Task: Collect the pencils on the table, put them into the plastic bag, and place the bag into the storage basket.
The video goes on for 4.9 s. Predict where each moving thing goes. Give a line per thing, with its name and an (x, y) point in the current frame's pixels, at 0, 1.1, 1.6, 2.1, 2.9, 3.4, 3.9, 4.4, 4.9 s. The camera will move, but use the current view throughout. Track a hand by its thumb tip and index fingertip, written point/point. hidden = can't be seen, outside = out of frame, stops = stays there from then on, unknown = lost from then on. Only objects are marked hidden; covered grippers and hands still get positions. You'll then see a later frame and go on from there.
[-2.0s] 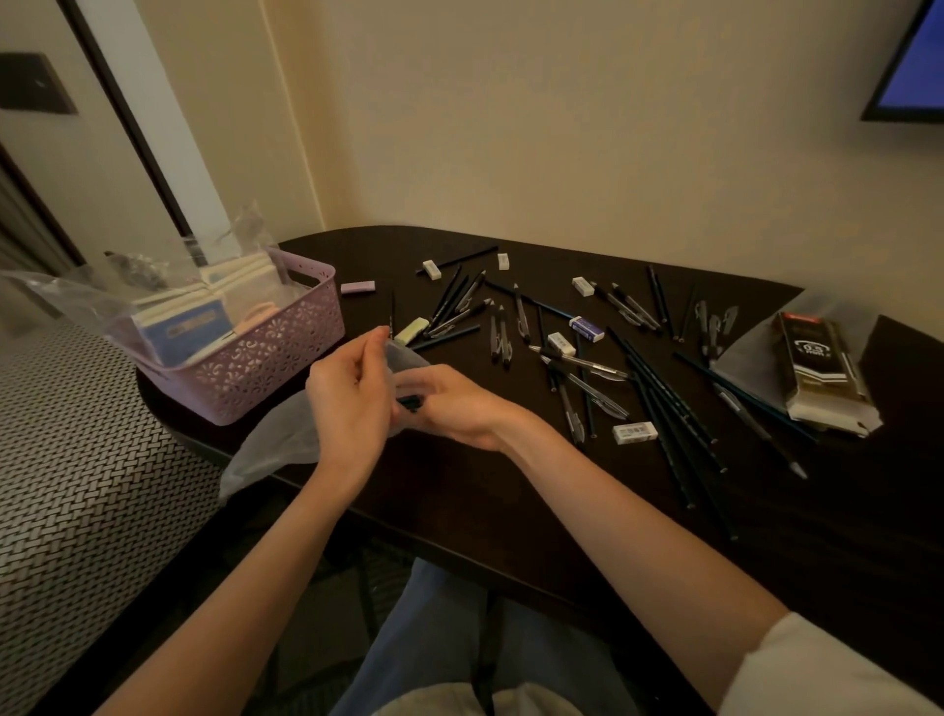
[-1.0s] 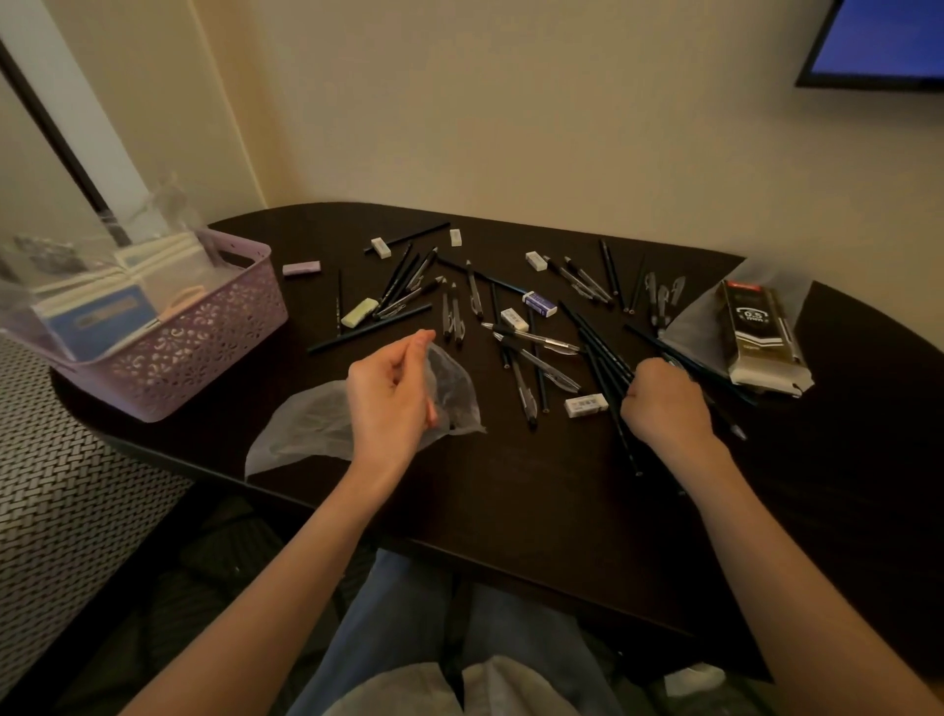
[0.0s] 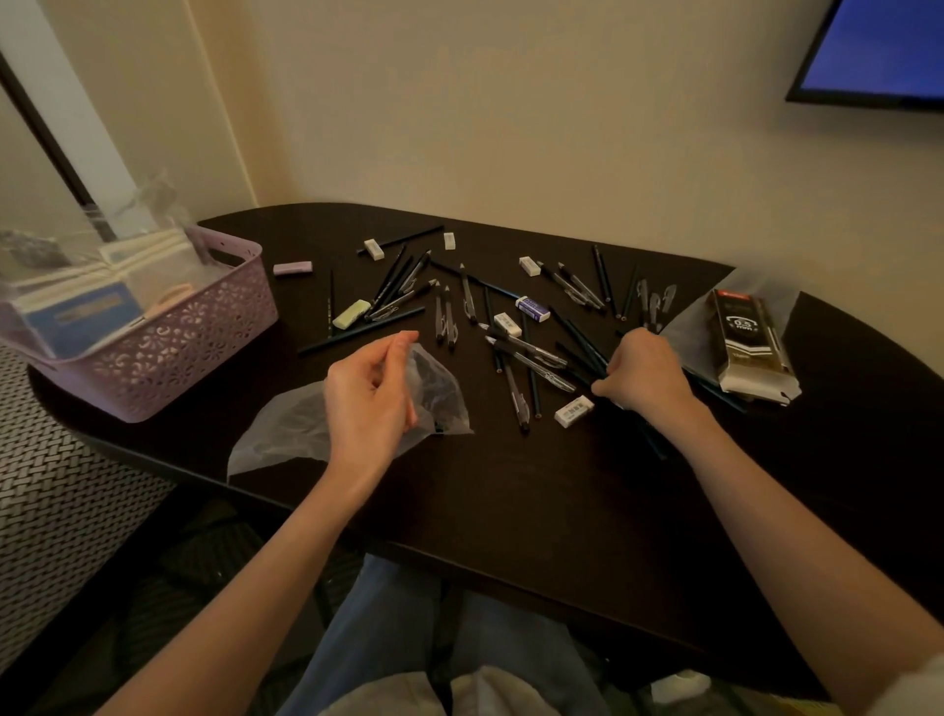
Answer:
small translucent plastic bag: (316, 419) (304, 416) (292, 418) (358, 450) (364, 452) (311, 443) (299, 441) (274, 432) (273, 427)
large bunch of dark green pencils: (612, 399) (618, 394) (623, 393) (626, 387) (549, 324) (526, 392) (508, 424) (432, 428) (431, 438)
left hand: (400, 337)/(414, 322) (396, 324)/(410, 313) (397, 320)/(404, 307) (430, 354)/(417, 329) (416, 361)/(412, 359) (453, 422)/(458, 390) (430, 407)/(435, 404) (393, 374)/(403, 381) (389, 364)/(400, 372)
right hand: (593, 387)/(607, 379) (584, 394)/(596, 364) (587, 397)/(591, 362) (585, 390)/(596, 358) (503, 302)/(493, 309) (496, 372)/(492, 372) (501, 381)/(491, 383) (442, 394)/(428, 391) (462, 403)/(451, 407)

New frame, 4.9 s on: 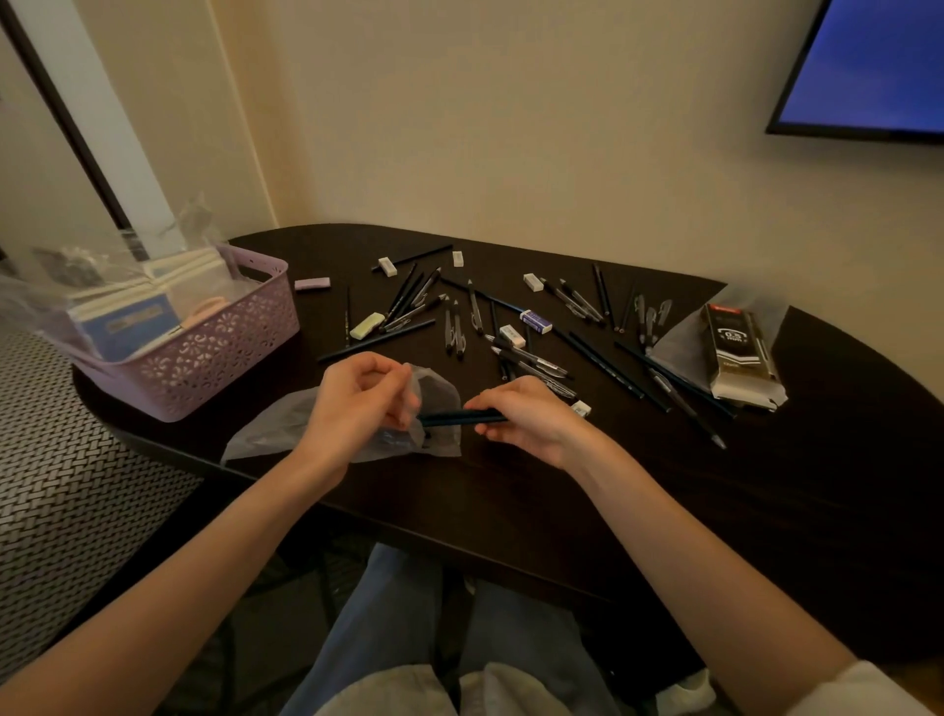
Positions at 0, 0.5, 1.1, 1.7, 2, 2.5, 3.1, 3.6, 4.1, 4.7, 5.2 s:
small translucent plastic bag: (302, 421) (292, 435) (283, 440) (361, 449) (344, 455) (346, 447) (368, 422) (456, 337) (575, 331) (609, 318) (659, 248)
large bunch of dark green pencils: (447, 418) (433, 423) (415, 429) (385, 442) (367, 442) (364, 437) (395, 411) (477, 331) (589, 335) (693, 324) (762, 311)
left hand: (406, 367)/(415, 374) (409, 388)/(416, 389) (388, 404)/(402, 406) (336, 436)/(328, 410) (350, 457)/(337, 418) (350, 471)/(349, 404) (366, 425)/(364, 418) (456, 370)/(463, 374) (552, 367)/(551, 385) (566, 345)/(564, 363) (631, 280)/(602, 253)
right hand: (470, 404)/(460, 408) (455, 420)/(442, 411) (423, 443)/(401, 423) (411, 436)/(397, 417) (402, 446)/(389, 418) (402, 452)/(392, 438) (421, 416)/(409, 404) (484, 318)/(474, 327) (604, 316)/(592, 328) (710, 295)/(700, 301) (736, 303)/(738, 319)

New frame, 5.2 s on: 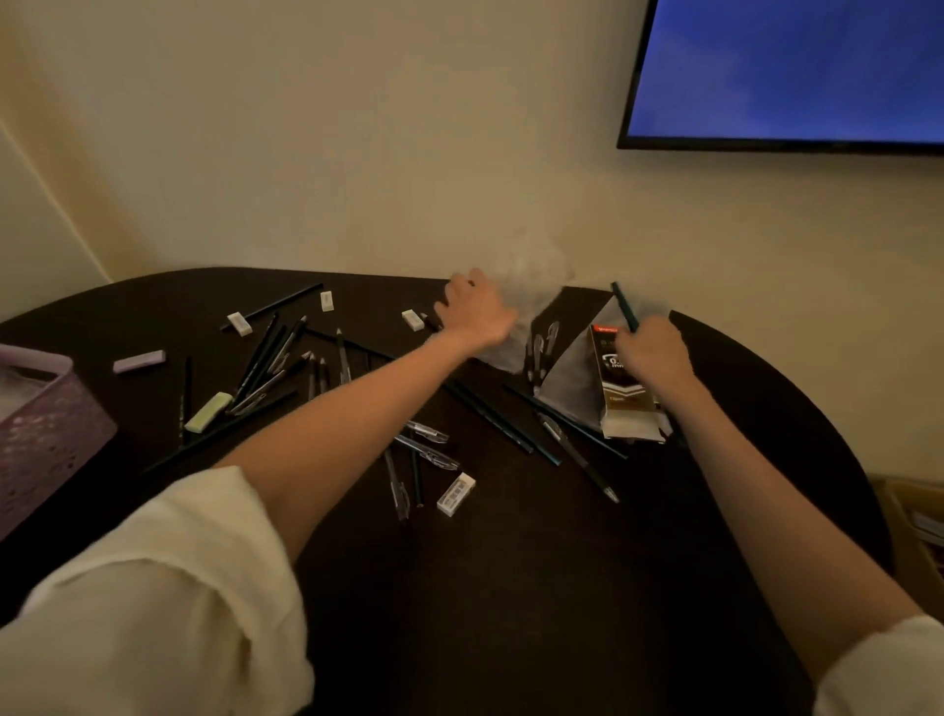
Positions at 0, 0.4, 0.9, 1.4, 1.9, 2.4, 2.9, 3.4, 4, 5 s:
small translucent plastic bag: (519, 295) (549, 322) stops
long translucent plastic bag: (580, 369) (587, 356) (603, 355) (473, 368) (287, 429) (223, 466) (167, 406) (199, 482) (176, 453) (161, 486)
large bunch of dark green pencils: (640, 337) (635, 367) (675, 356) (622, 341) (488, 407) (437, 416) (367, 466) (367, 472) (406, 389) (284, 462)
black and gold pen box: (625, 384) (628, 382) (665, 367) (627, 394) stops
left hand: (510, 313)/(477, 284) (580, 360)/(562, 365) (587, 342)/(578, 340) (447, 380)/(440, 362) (240, 408)/(247, 405) (281, 422)/(288, 380) (184, 402)/(193, 389) (233, 434)/(182, 396) (289, 468)/(288, 472) (285, 425)/(296, 434)
right hand: (615, 330)/(619, 347) (586, 382)/(635, 375) (627, 358)/(675, 374) (604, 336)/(615, 354) (425, 380)/(430, 380) (376, 376)/(379, 378) (270, 435)/(302, 451) (282, 455)/(298, 466) (417, 337)/(423, 343) (407, 388)/(386, 385)

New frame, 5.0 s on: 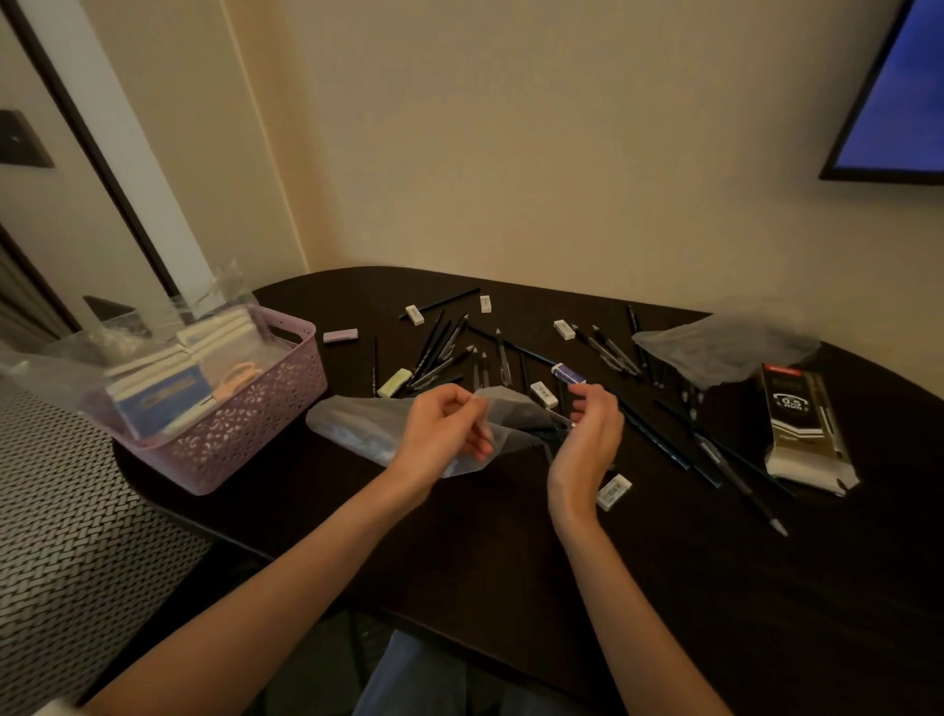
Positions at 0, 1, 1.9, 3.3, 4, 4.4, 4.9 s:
long translucent plastic bag: (406, 428) (422, 435) (415, 437) (428, 446) (432, 444) (414, 438) (430, 392)
bunch of dark green pencils: (661, 440) (655, 433) (705, 400) (686, 415) (621, 450) (559, 435) hidden
left hand: (485, 400)/(491, 410) (518, 406)/(521, 417) (511, 406)/(514, 414) (544, 449)/(541, 432) (533, 425)/(534, 429) (505, 404)/(514, 409) (438, 318)/(456, 316)
right hand: (591, 386)/(569, 381) (631, 429)/(660, 410) (698, 411)/(708, 410) (661, 383)/(656, 400) (581, 436)/(574, 440) (550, 410)/(529, 421) (526, 302)/(498, 311)

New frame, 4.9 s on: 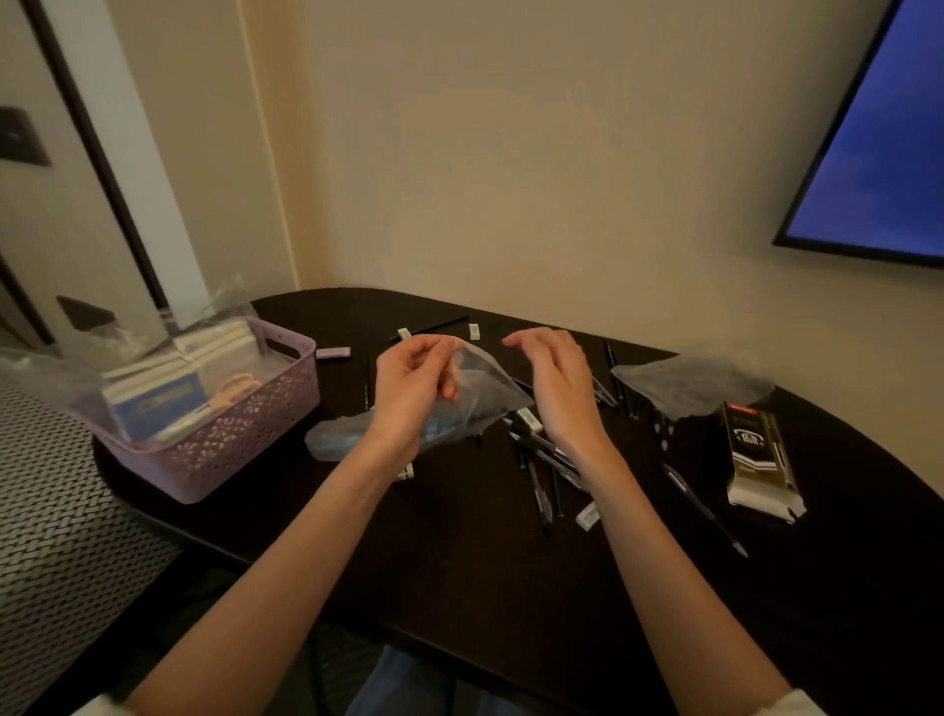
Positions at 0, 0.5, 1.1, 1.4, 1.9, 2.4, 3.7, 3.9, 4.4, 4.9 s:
long translucent plastic bag: (435, 410) (388, 366) (314, 404) (321, 434) (285, 467) (278, 458) (333, 413) (334, 416) (338, 420) (319, 440)
few dark green pencils: (414, 412) (414, 412) (414, 412) (414, 412) (401, 424) (420, 366) (442, 322) (435, 332) (422, 300) (516, 301)
left hand: (447, 343)/(464, 342) (374, 275)/(391, 277) (297, 257)/(312, 259) (289, 326)/(305, 323) (278, 389)/(281, 385) (276, 373)/(274, 370) (329, 320)/(337, 318) (330, 325)/(340, 323) (334, 331)/(345, 331) (390, 348)/(403, 351)
right hand: (528, 334)/(502, 340) (439, 311)/(426, 331) (356, 298)/(336, 306) (420, 374)/(414, 391) (392, 419)/(390, 410) (402, 359)/(403, 355) (426, 320)/(424, 320) (424, 331)/(417, 324) (406, 298)/(411, 292) (480, 278)/(486, 291)

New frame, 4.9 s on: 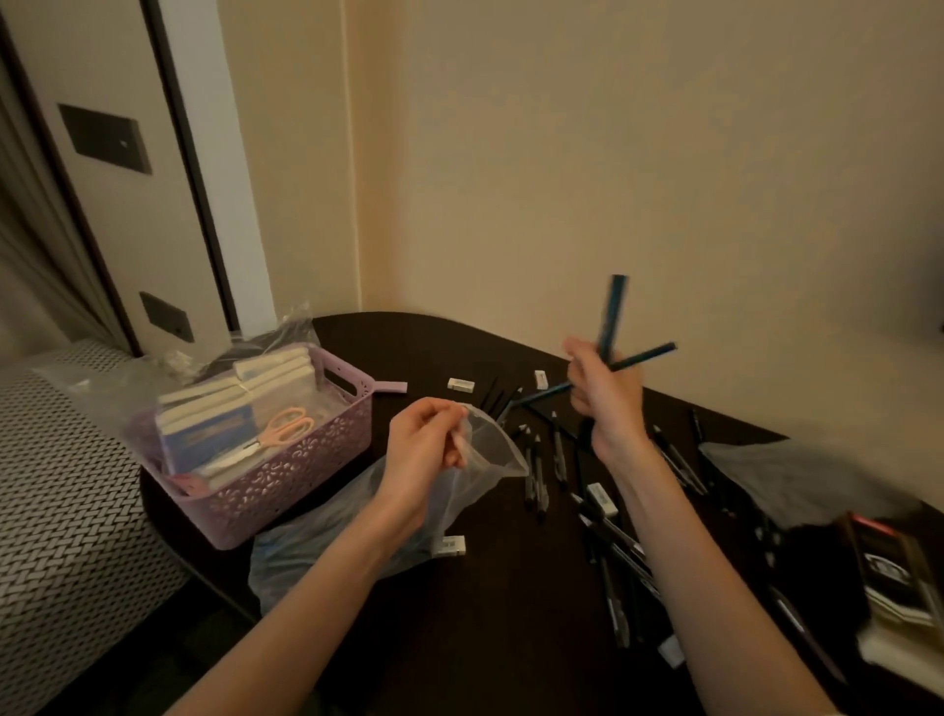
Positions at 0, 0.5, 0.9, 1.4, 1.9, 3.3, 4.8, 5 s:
long translucent plastic bag: (369, 509) (391, 543) (385, 542) (417, 520) (358, 484) (380, 474) (381, 480) (376, 484)
few dark green pencils: (602, 362) (626, 420) (623, 454) (540, 454) hidden hidden hidden hidden
few dark green pencils: (494, 402) (494, 402) (494, 402) (494, 402) (494, 402) (480, 418) (544, 300) (517, 308)
left hand: (459, 408)/(472, 413) (485, 452)/(499, 456) (487, 452)/(499, 455) (467, 402)/(481, 405) (376, 332)/(392, 337) (388, 364)/(399, 364) (404, 357)/(412, 355) (400, 352)/(410, 350)
right hand: (570, 339)/(577, 356) (665, 368)/(622, 403) (603, 402)/(565, 455) (517, 432)/(504, 438) (412, 360)/(410, 379) (498, 409)/(482, 384) (534, 276)/(508, 305) (495, 298)/(478, 325)

